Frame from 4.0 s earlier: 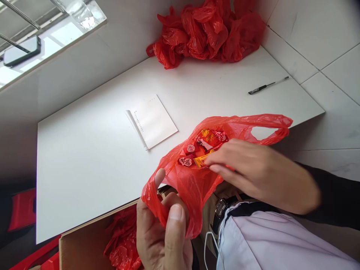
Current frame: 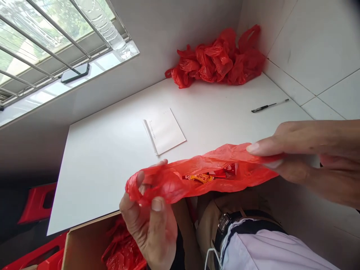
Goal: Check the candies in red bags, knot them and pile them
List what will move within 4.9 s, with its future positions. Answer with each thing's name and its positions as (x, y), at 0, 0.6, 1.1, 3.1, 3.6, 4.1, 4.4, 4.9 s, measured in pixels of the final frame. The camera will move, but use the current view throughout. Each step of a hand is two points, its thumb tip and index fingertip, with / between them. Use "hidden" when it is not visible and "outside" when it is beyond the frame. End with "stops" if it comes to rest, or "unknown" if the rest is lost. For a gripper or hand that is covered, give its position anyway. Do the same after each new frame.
red plastic bag of candies: (202, 176) (202, 170) (193, 174) hidden hidden hidden hidden hidden
red plastic bag of candies: (182, 75) (182, 75) (182, 75) (182, 75) (170, 77) (187, 121) (209, 147) (193, 160)
left hand: (157, 198)/(140, 182) (194, 150)/(200, 156) (197, 161)/(198, 166) unknown

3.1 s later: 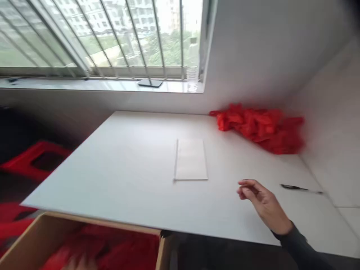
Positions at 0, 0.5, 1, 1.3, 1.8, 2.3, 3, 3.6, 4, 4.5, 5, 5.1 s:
red plastic bag of candies: (224, 121) (242, 106) (249, 152) (274, 198) (248, 199) (267, 204) (275, 210) (276, 220) (275, 216) (269, 222) (279, 224) (269, 218)
right hand: (262, 193)/(257, 188) (235, 118)/(240, 115) (274, 167)/(269, 168) (300, 204)/(299, 187) (277, 201)/(275, 195) (279, 207)/(277, 198) (306, 213)/(314, 204) (306, 208)/(305, 212) (310, 207)/(308, 212) (306, 215)/(307, 219) outside (299, 266)/(279, 250)

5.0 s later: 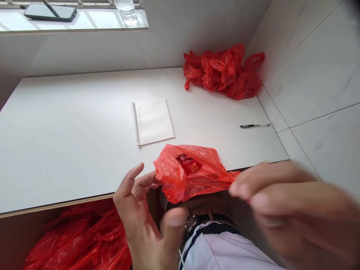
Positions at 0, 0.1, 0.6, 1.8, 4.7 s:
red plastic bag of candies: (191, 171) (189, 169) (186, 170) (180, 172) (183, 170)
left hand: (175, 193)/(143, 167) (185, 189)/(146, 162) (165, 178)/(170, 187) (164, 178)/(157, 162) (169, 176)/(158, 157)
right hand: (230, 203)/(222, 202) (213, 194)/(198, 191) (203, 163)/(199, 163) (200, 170)/(194, 165) (205, 165)/(199, 165)

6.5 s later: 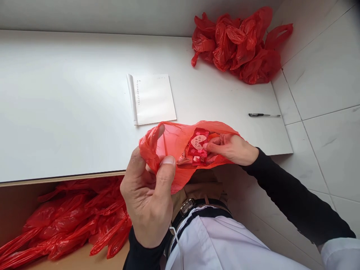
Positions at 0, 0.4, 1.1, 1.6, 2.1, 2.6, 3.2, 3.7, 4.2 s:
red plastic bag of candies: (186, 150) (185, 151) (185, 150) (182, 151) (179, 148) (179, 149) stops
beige candy packet with red print: (183, 159) (183, 159) (183, 159) (183, 159) (183, 159) (183, 159) (183, 141) (186, 139) (189, 136)
left hand: (171, 156)/(165, 132) (170, 155)/(163, 132) (169, 156)/(161, 133) (170, 156)/(164, 134) (163, 159)/(140, 138) (167, 163)/(150, 142) (163, 164)/(145, 144) (165, 163)/(146, 141) (164, 164)/(150, 141)

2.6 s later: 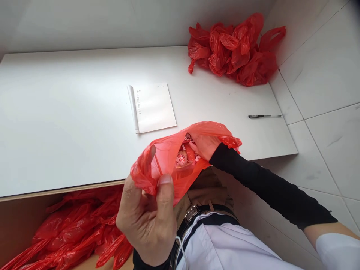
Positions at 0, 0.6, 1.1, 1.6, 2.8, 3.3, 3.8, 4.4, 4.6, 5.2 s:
red plastic bag of candies: (180, 156) (180, 158) (181, 159) (181, 158) (184, 147) (189, 143) (187, 143) stops
beige candy packet with red print: (181, 158) (181, 151) (184, 149) (187, 146) (185, 151) hidden hidden hidden hidden (195, 146)
left hand: (167, 173)/(148, 156) (163, 174)/(144, 159) (165, 174)/(144, 155) (164, 174)/(149, 155) (181, 167)/(149, 142) (189, 165)/(151, 134) unknown
right hand: (192, 141)/(190, 139) (187, 158)/(183, 154) (197, 144)/(202, 161) (198, 148)/(192, 151) (199, 151)/(190, 146) (202, 152)/(192, 150) (204, 156)/(195, 149) (197, 152)/(190, 147) (198, 150)/(191, 154) (210, 143)/(204, 156)

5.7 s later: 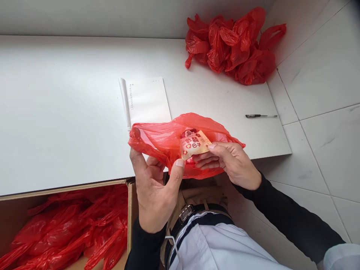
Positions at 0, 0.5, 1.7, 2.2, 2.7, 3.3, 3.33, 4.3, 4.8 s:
red plastic bag of candies: (184, 143) (185, 143) (185, 145) (185, 145) (184, 146) (184, 146) (184, 146) (188, 147) (191, 147)
left hand: (185, 160)/(150, 133) (186, 160)/(150, 132) (183, 159)/(151, 133) (183, 160)/(150, 134) (182, 160)/(145, 135) (180, 159)/(152, 136) (180, 159)/(153, 137) (181, 158)/(152, 133) (180, 159)/(162, 142)
right hand: (208, 145)/(198, 157) (207, 147)/(199, 162) (204, 149)/(195, 161) (202, 151)/(196, 164) (203, 152)/(192, 162) (205, 149)/(198, 166) (205, 149)/(198, 166) (204, 151)/(201, 169) (203, 152)/(202, 171)

